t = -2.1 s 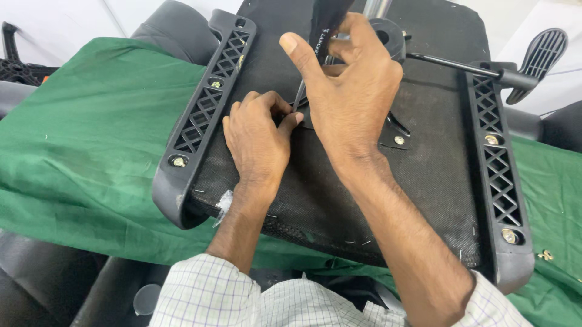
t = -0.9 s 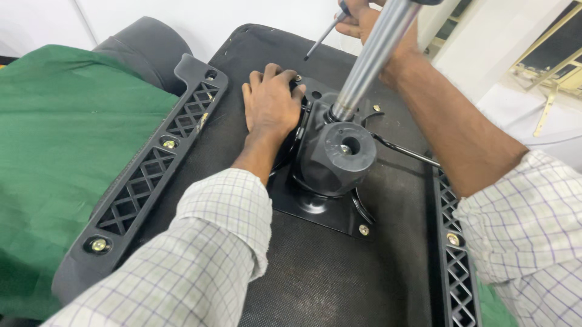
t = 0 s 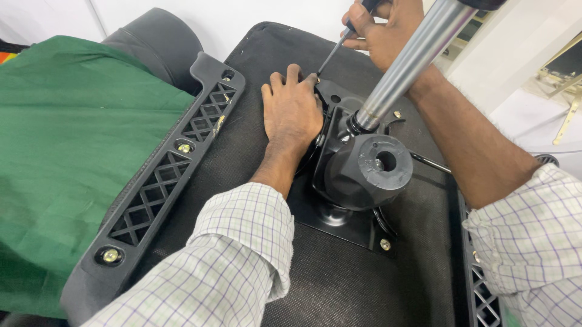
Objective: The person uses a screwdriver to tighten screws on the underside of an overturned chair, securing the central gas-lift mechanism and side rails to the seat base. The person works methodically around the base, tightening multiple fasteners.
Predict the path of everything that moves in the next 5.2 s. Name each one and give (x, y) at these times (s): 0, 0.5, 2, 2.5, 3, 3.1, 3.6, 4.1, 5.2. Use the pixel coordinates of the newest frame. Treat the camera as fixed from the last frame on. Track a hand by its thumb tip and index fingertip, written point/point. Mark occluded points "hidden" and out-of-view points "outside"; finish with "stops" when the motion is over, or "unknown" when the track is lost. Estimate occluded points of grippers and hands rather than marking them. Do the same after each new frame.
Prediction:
black-handled screwdriver: (350, 29) (349, 31) (350, 36) (344, 31) (344, 22) (340, 23) (341, 30) (339, 36) (473, 67)
left hand: (315, 98)/(312, 79) (315, 98)/(313, 79) (316, 99)/(315, 79) (324, 97)/(321, 52) (319, 100)/(321, 78) (318, 100)/(322, 77) (316, 99)/(322, 70) (318, 101)/(322, 79) (318, 100)/(327, 82)
right hand: (354, 6)/outside (352, 11)/(350, 5) (358, 12)/(350, 7) (335, 11)/outside (335, 5)/outside (336, 14)/(329, 3) (333, 16)/(345, 9) (339, 20)/(343, 17) (465, 61)/(505, 32)

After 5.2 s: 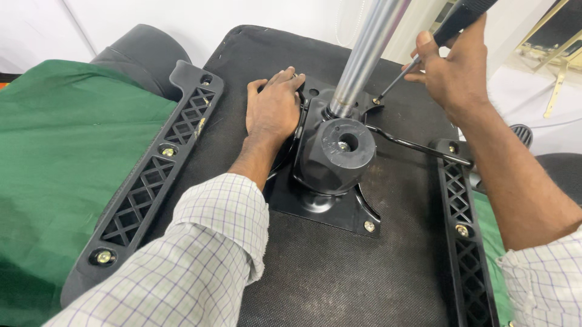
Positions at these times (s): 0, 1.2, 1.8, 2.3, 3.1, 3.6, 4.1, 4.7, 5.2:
black-handled screwdriver: (432, 45) (421, 53) (433, 40) (439, 38) (473, 62) (514, 186) (436, 215) (426, 203) (404, 203)
left hand: (294, 95)/(300, 77) (296, 95)/(301, 77) (295, 94)/(301, 76) (295, 94)/(301, 75) (298, 93)/(302, 76) (260, 133)/(263, 129) (367, 234)/(364, 226) (363, 223)/(355, 219) (365, 219)/(349, 220)
right hand: (424, 41)/(456, 9) (425, 40)/(440, 23) (415, 33)/(445, 33) (439, 36)/(445, 25) (471, 47)/(509, 26) (545, 180)/(566, 172) (451, 199)/(471, 177) (433, 189)/(471, 151) (403, 190)/(406, 165)

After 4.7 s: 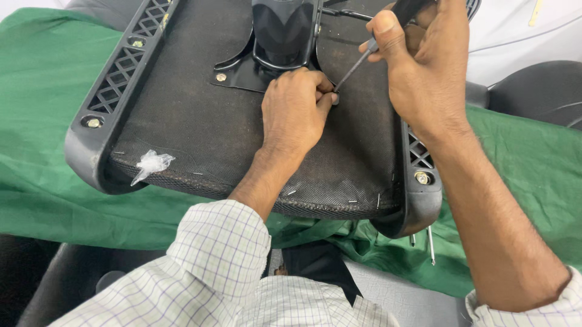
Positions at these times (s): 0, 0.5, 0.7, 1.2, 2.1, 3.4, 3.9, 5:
black-handled screwdriver: (377, 40) (357, 39) (353, 42) (365, 27) (368, 27) (270, 9) (230, 11) (239, 4)
left hand: (334, 98)/(327, 96) (336, 94)/(322, 97) (336, 91)/(322, 94) (339, 91)/(322, 92) (337, 93)/(323, 94) (260, 83)/(245, 78) (240, 90)/(226, 83) (243, 87)/(229, 85)
right hand: (379, 16)/outside (353, 19)/outside (345, 18)/outside (339, 15)/(382, 9) (339, 13)/outside (279, 4)/outside outside outside

